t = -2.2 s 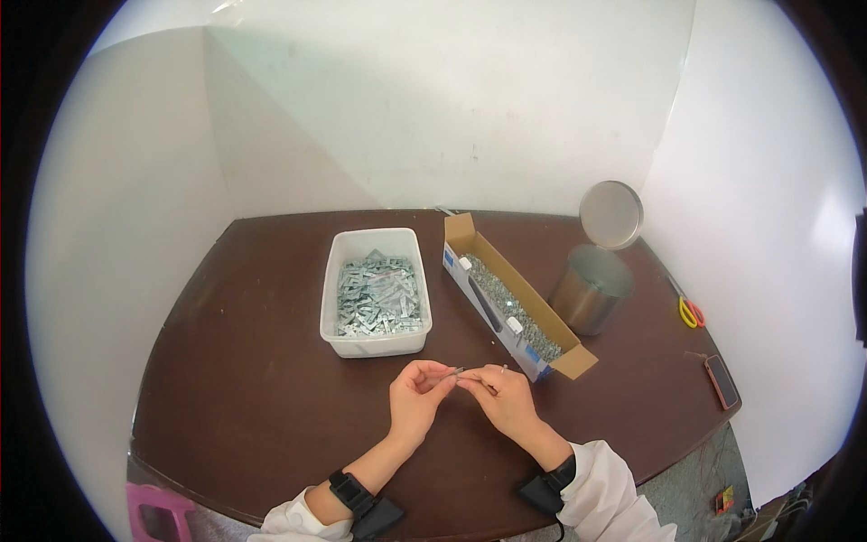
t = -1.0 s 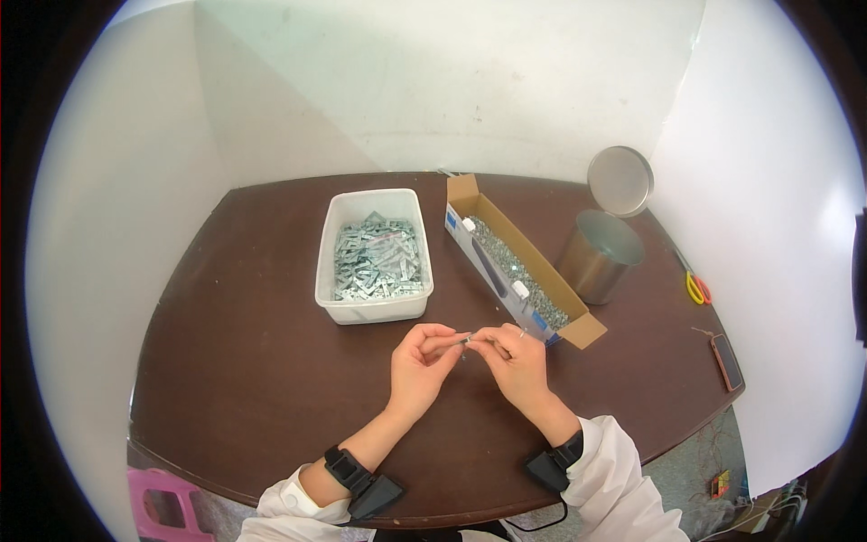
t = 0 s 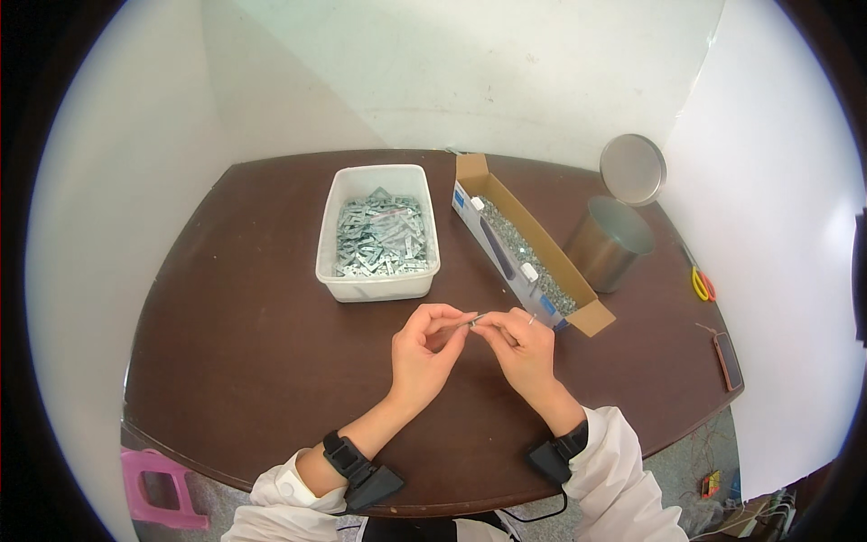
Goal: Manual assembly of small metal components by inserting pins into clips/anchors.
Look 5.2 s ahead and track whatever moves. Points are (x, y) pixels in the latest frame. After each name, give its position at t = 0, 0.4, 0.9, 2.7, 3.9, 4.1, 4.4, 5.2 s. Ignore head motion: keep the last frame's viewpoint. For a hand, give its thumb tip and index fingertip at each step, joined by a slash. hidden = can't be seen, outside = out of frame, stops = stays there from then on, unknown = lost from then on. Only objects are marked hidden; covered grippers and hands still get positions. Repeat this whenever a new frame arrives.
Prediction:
small black screwdriver: (503, 332) (501, 332) (499, 332) (482, 332) (472, 322) (496, 298) (564, 264) (551, 266)
small silver metal clip: (471, 321) (468, 322) (466, 321) (447, 316) (452, 308) (440, 306) (433, 305) (446, 320)
left hand: (463, 329)/(457, 315) (463, 328)/(460, 315) (463, 328)/(453, 315) (446, 323)/(434, 311) (445, 317)/(440, 304) (432, 308)/(431, 301) (425, 304)/(421, 298) (440, 316)/(443, 306)
right hand: (480, 330)/(485, 320) (480, 327)/(485, 319) (477, 326)/(481, 318) (473, 335)/(487, 325) (479, 324)/(483, 335) (501, 310)/(506, 309) (561, 275)/(567, 276) (530, 278)/(538, 272)

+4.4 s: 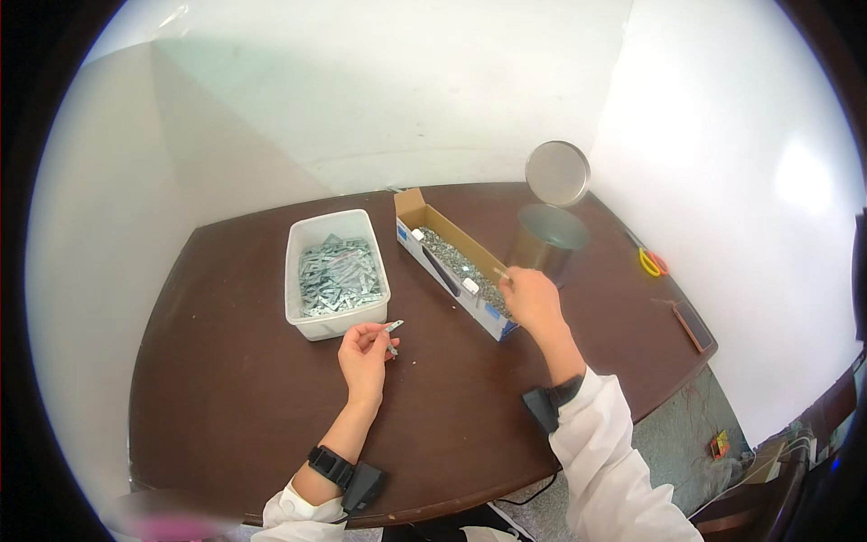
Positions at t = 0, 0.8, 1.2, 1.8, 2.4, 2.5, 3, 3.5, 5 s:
small black screwdriver: (503, 274) (489, 278) (447, 331) (450, 335) (450, 342) (452, 342) (443, 345) (431, 342) (429, 343)
small silver metal clip: (392, 332) (405, 343) (407, 350) (413, 349) (415, 351) (415, 349) (409, 353) (397, 344) (396, 339)
left hand: (384, 332)/(380, 327) (399, 341)/(401, 331) (415, 347)/(413, 339) (417, 352)/(416, 336) (422, 352)/(415, 337) (421, 350)/(414, 336) (415, 347)/(409, 337) (398, 337)/(390, 331) (402, 341)/(391, 331)
right hand: (502, 284)/(508, 284) (471, 292)/(478, 286) (424, 349)/(424, 340) (429, 348)/(428, 340) (431, 348)/(431, 341) (431, 349)/(431, 342) (428, 350)/(429, 338) (426, 348)/(435, 342) (425, 344)/(438, 343)

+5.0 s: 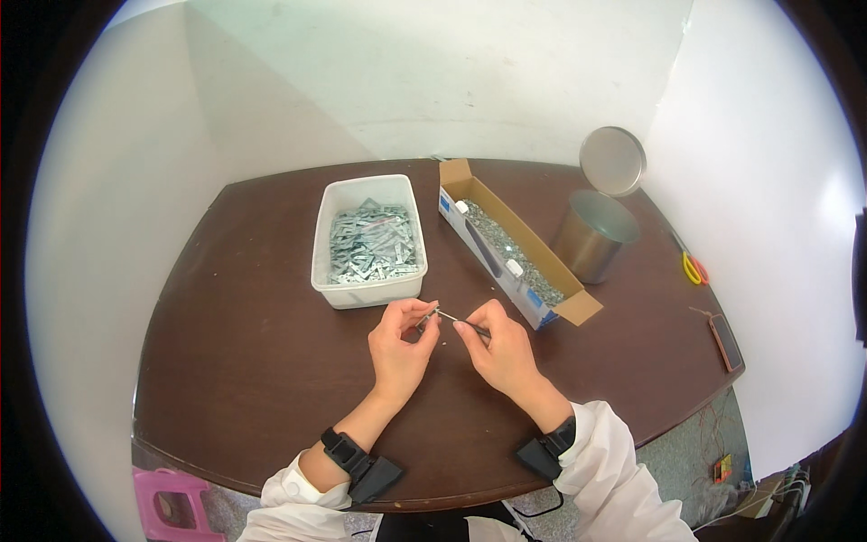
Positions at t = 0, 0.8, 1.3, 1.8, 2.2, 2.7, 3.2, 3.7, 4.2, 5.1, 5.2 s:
small black screwdriver: (465, 324) (457, 318) (468, 317) (529, 272) (609, 191) hidden hidden hidden hidden (460, 314) (461, 313)
small silver metal clip: (429, 316) (428, 312) (450, 337) (505, 287) (592, 216) hidden hidden hidden hidden hidden hidden
left hand: (436, 318)/(425, 306) (431, 316)/(421, 305) (448, 329)/(441, 311) (454, 334)/(447, 316) (461, 344)/(459, 330) (461, 351)/(462, 345) (396, 274)/(397, 272) (340, 281)/(345, 267) (348, 291)/(350, 279) (376, 282)/(362, 271) (375, 278)/(362, 270)
right hand: (460, 325)/(474, 325) (461, 323)/(473, 325) (461, 322)/(465, 321) (525, 272)/(529, 269) (603, 188)/(608, 191) (515, 280)/(525, 277) (506, 278)/(514, 275) (502, 276)/(501, 273) (508, 276)/(505, 272) (453, 326)/(455, 329) (451, 326)/(453, 329)

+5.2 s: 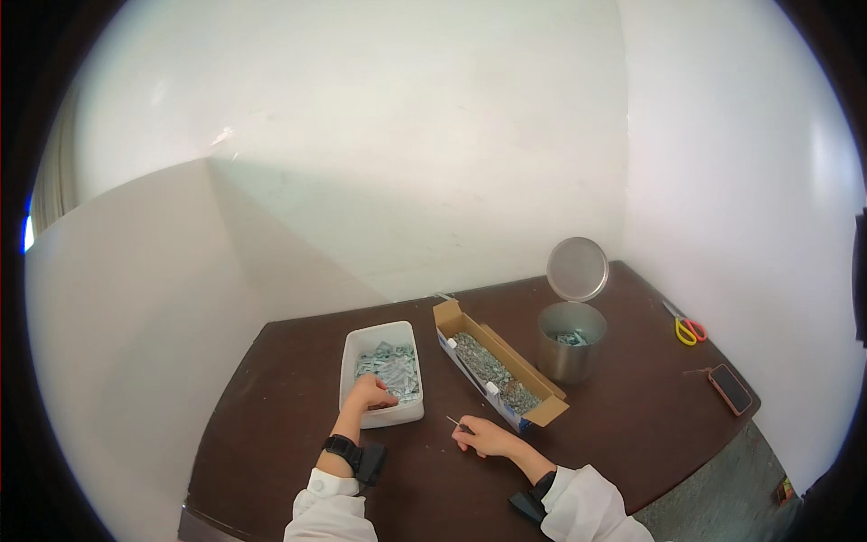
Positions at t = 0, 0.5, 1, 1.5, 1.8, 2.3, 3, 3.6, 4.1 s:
small silver metal clip: hidden (396, 382) (439, 443) (449, 430) (452, 429) (451, 428) (449, 428) (439, 426) (436, 428)
left hand: (395, 403)/(384, 397) (389, 376)/(382, 363) (443, 429)/(442, 421) (444, 429)/(445, 421) (446, 427)/(440, 419) (451, 429)/(444, 420) (451, 429)/(443, 421) (441, 425)/(433, 418) (439, 426)/(431, 419)
right hand: (454, 436)/(458, 438) (457, 437)/(453, 440) (463, 426)/(462, 430) (462, 425)/(458, 425) (462, 425)/(464, 426) (461, 427)/(464, 426) (461, 426)/(468, 424) (462, 428)/(471, 424) (461, 428)/(464, 421)

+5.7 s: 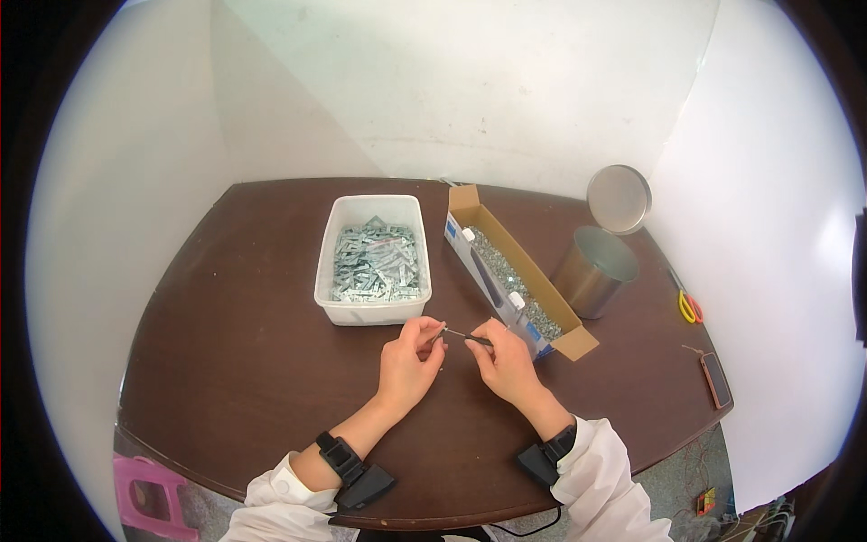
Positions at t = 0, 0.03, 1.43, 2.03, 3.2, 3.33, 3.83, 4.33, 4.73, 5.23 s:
right hand: (471, 342)/(479, 339) (471, 342)/(480, 339) (474, 336)/(480, 338) (550, 320)/(554, 318) (450, 344)/(454, 337) (447, 346)/(449, 334) (447, 341)/(447, 343) (452, 337)/(455, 338) stops

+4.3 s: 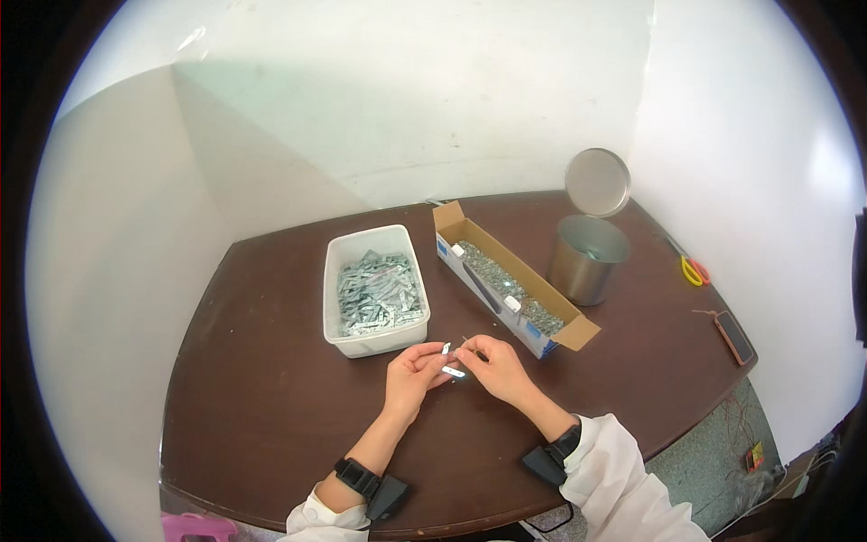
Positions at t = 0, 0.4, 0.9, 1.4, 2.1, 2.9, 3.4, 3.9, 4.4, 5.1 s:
small black screwdriver: (475, 351) (472, 357) (473, 353) (464, 352) (470, 357) (465, 358) (463, 355) (457, 356) (520, 293) hidden
small silver metal clip: (450, 360) (455, 358) (454, 352) (443, 349) (446, 352) (442, 350) (441, 345) (443, 348) (430, 350) (436, 357)
left hand: (444, 358)/(444, 346) (447, 362)/(441, 342) (448, 360)/(440, 339) (435, 351)/(427, 336) (440, 356)/(431, 340) (436, 355)/(429, 341) (436, 356)/(430, 339) (435, 355)/(427, 340) (421, 353)/(412, 340) (436, 362)/(438, 349)
right hand: (459, 353)/(463, 354) (456, 357)/(462, 355) (459, 354)/(463, 351) (463, 356)/(473, 349) (462, 358)/(470, 356) (460, 362)/(470, 357) (460, 356)/(473, 356) (463, 353)/(478, 361) (515, 303)/(525, 300) (535, 316)/(535, 314)

